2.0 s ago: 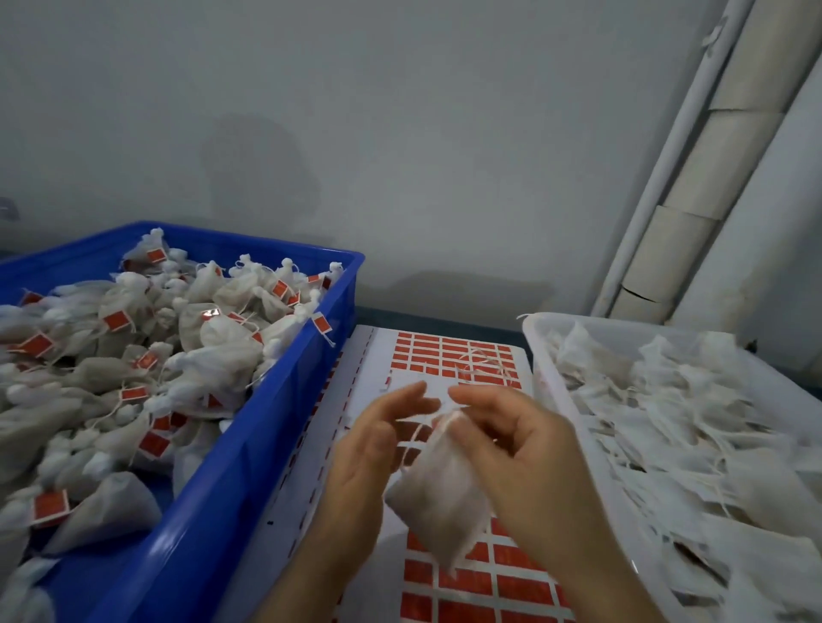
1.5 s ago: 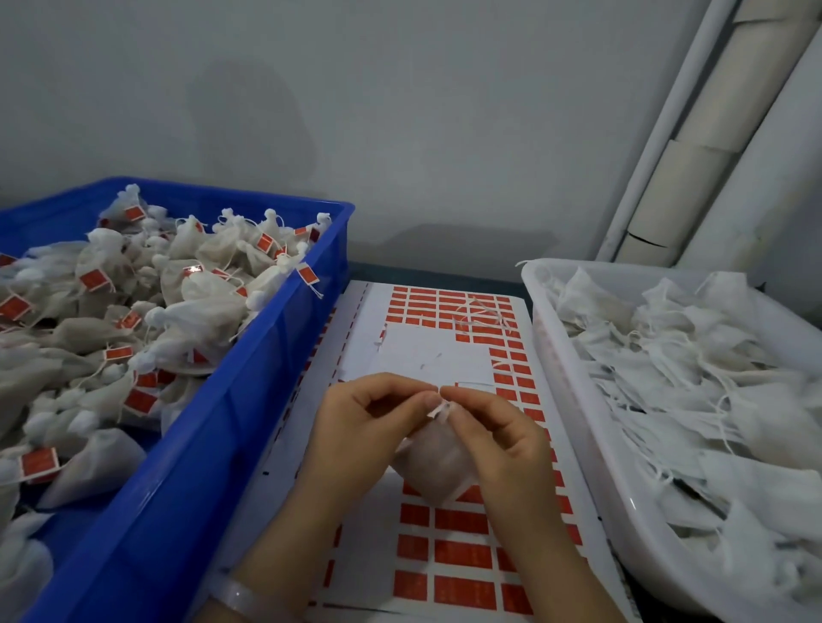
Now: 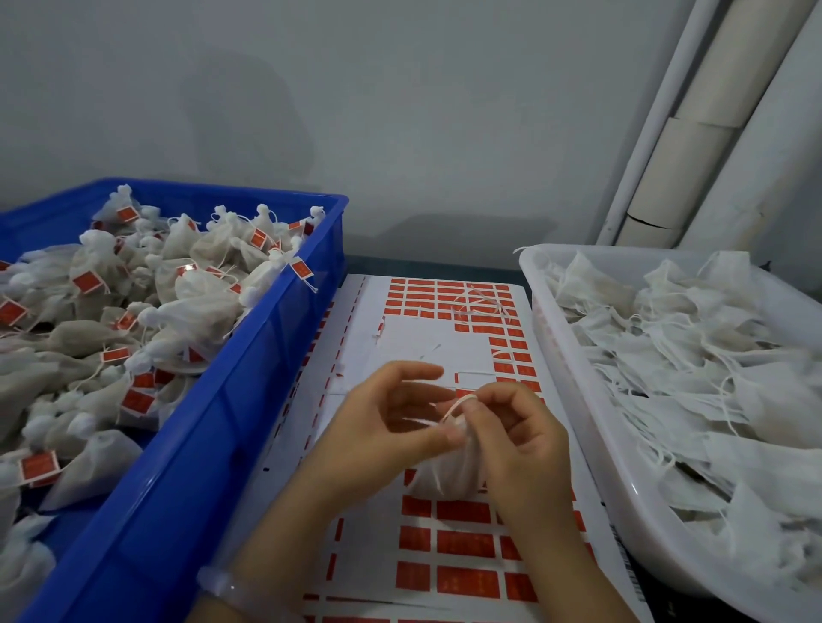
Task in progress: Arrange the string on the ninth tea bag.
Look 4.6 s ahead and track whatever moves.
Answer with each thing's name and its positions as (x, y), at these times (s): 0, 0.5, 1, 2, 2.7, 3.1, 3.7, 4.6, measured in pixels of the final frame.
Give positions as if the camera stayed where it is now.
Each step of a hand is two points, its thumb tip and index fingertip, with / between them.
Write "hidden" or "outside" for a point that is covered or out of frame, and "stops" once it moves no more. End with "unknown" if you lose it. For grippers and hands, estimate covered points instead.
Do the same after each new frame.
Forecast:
white drawstring tea bag: (448, 462) (442, 479) (419, 495) (460, 456) (444, 433) (437, 449) (446, 448) (433, 456)
left hand: (463, 427)/(448, 366) (488, 450)/(477, 440) (458, 427)/(463, 437) (435, 444)/(436, 433) (431, 403)/(455, 395) (472, 435)/(458, 423) (463, 418)/(480, 400) (454, 407)/(479, 410)
right hand: (460, 400)/(461, 403) (505, 379)/(486, 388) (495, 389)/(477, 385) (452, 406)/(438, 427) (450, 404)/(442, 400) (450, 400)/(434, 410) (469, 411)/(438, 395) (454, 413)/(432, 403)

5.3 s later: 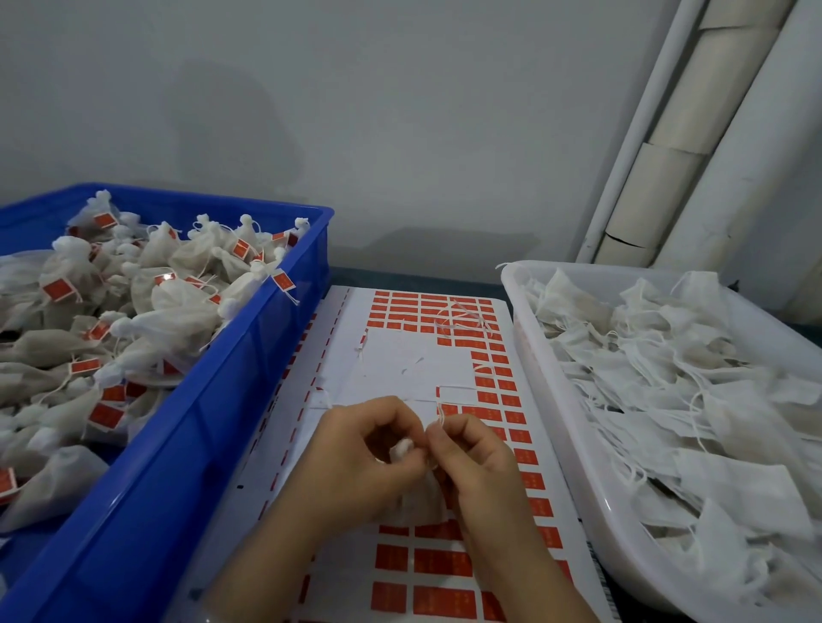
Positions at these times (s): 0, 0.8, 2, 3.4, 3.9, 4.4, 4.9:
white drawstring tea bag: (416, 491) (412, 492) (411, 487) (418, 478) (419, 507) (430, 500) (433, 507)
left hand: (425, 445)/(432, 442) (426, 416)/(431, 401) (412, 424)/(426, 448) (448, 494)/(442, 451) (412, 488)/(423, 472) (428, 462)/(429, 466) (435, 471)/(453, 499)
right hand: (431, 427)/(413, 428) (428, 430)/(427, 413) (416, 441)/(417, 437) (422, 435)/(410, 440) (410, 440)/(403, 450) (429, 423)/(419, 432) (444, 413)/(439, 436)

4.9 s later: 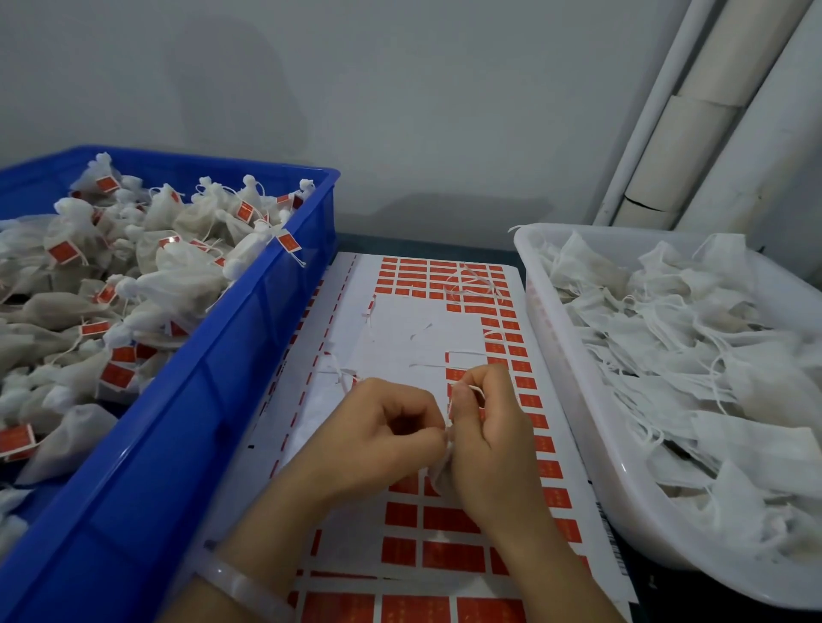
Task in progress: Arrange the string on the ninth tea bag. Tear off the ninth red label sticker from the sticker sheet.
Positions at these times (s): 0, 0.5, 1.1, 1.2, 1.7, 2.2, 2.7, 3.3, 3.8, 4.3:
white drawstring tea bag: (443, 466) (454, 473) (449, 465) (445, 464) (405, 441) (358, 449) (343, 408) (363, 419) stops
left hand: (446, 432)/(464, 458) (433, 447)/(442, 447) (452, 427)/(444, 438) (445, 428)/(446, 443) (414, 399)/(425, 405) (383, 385)/(392, 400) (337, 349)/(338, 363) (367, 403)/(352, 390) (375, 398)/(356, 382) (371, 413)/(354, 379)
right hand: (454, 375)/(449, 397) (452, 384)/(447, 401) (455, 384)/(448, 398) (457, 380)/(450, 398) (474, 368)/(459, 379) (441, 381)/(434, 392) (398, 441)/(383, 425) (390, 454)/(393, 453) (391, 457)/(392, 455) (391, 460)/(394, 444)

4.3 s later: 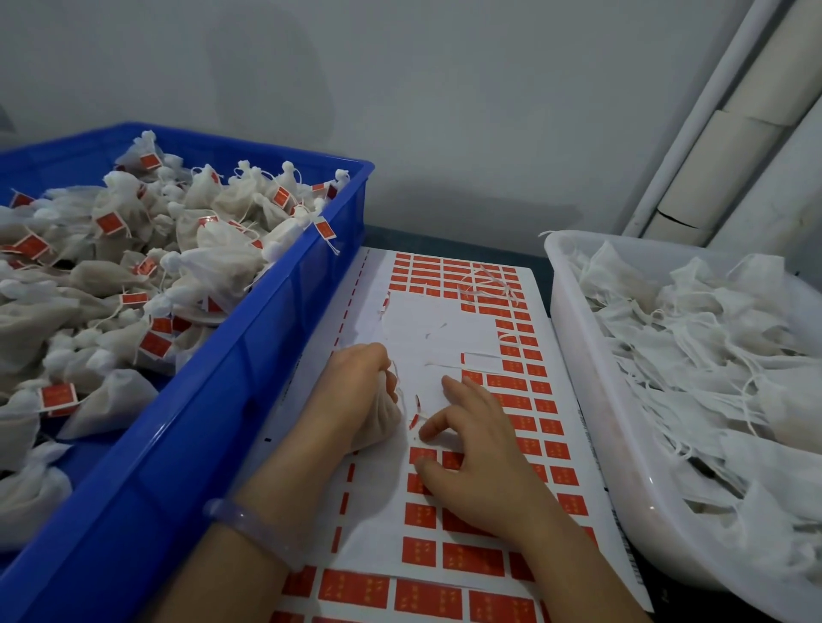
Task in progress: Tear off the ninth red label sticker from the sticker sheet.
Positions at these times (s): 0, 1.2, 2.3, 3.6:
left hand: (390, 403)/(374, 368) (392, 405)/(378, 375) (395, 383)/(375, 381) (389, 404)/(374, 371)
right hand: (409, 449)/(414, 434) (415, 447)/(401, 430) (441, 374)/(438, 377) (414, 445)/(411, 438)

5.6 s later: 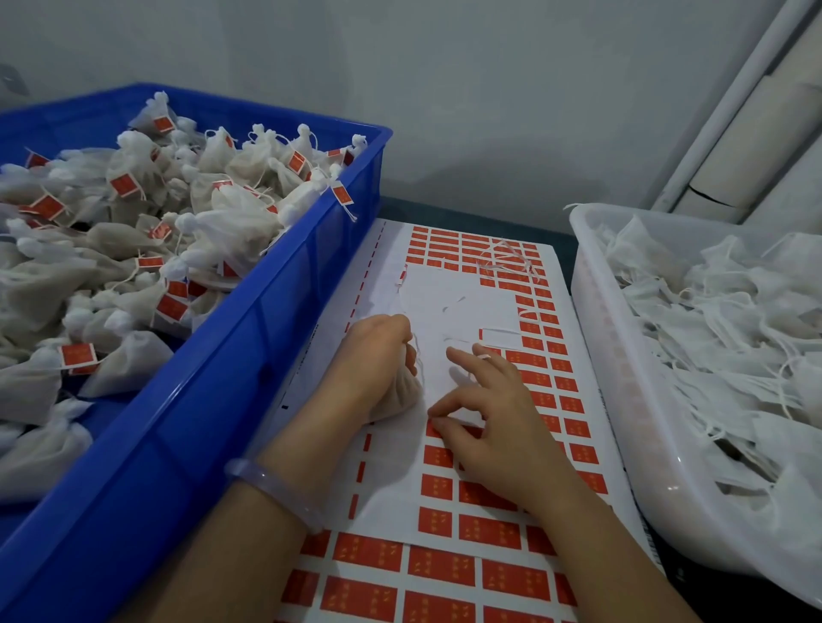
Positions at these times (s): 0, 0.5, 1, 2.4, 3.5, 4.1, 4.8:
white drawstring tea bag: (399, 388) (399, 388) (400, 389) (400, 392) (401, 392) (400, 393) (435, 394)
red label sticker: (447, 429) (449, 427) (453, 427) (472, 431) (476, 431) (544, 401) (522, 355)
left hand: (405, 333)/(412, 349) (406, 368)/(390, 348) (404, 354)/(401, 354) (406, 335)/(413, 350) (408, 360)/(397, 353) (406, 334)/(413, 352) (458, 351)/(453, 336)
right hand: (428, 409)/(416, 405) (443, 396)/(436, 404) (446, 417)/(435, 413) (447, 420)/(433, 410) (439, 437)/(446, 409) (493, 387)/(503, 398) (539, 350)/(508, 348)

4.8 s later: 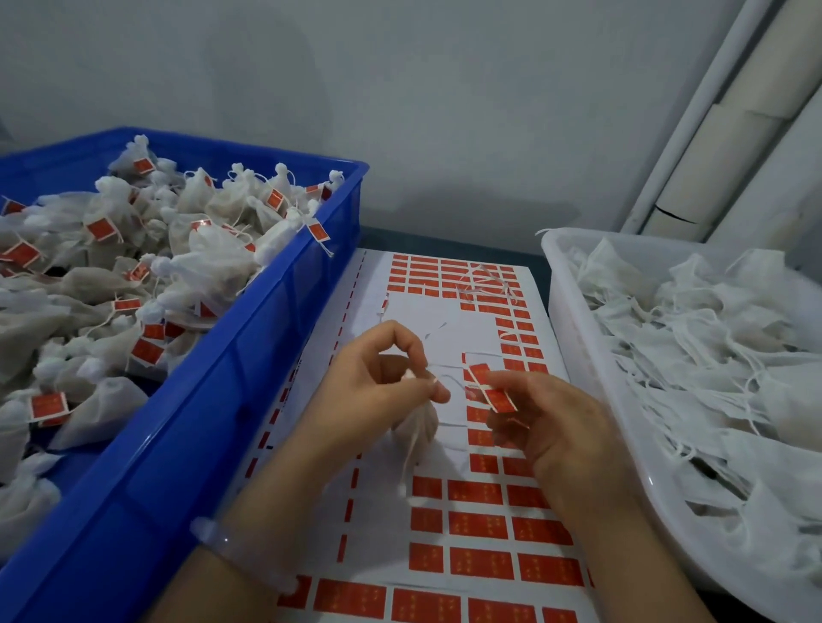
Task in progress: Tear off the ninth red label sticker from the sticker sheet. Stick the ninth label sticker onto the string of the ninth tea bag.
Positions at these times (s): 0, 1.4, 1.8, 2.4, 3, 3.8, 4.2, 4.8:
white drawstring tea bag: (415, 426) (444, 482) (444, 483) (442, 491) (441, 486) (442, 492) (443, 493) (446, 476)
red label sticker: (491, 388) (511, 380) (515, 390) (482, 414) (471, 403) (468, 401) (462, 407) (474, 400)
left hand: (435, 381)/(429, 367) (467, 438)/(489, 381) (469, 442)/(494, 376) (475, 460)/(508, 376) (475, 450)/(501, 361) (477, 463)/(509, 365) (478, 462)/(514, 363) (495, 428)/(486, 359)
right hand: (514, 377)/(484, 377) (512, 378)/(497, 373) (507, 379)/(499, 376) (481, 408)/(486, 388) (487, 396)/(502, 349) (484, 417)/(494, 359) (480, 418)/(484, 366) (494, 406)/(497, 358)

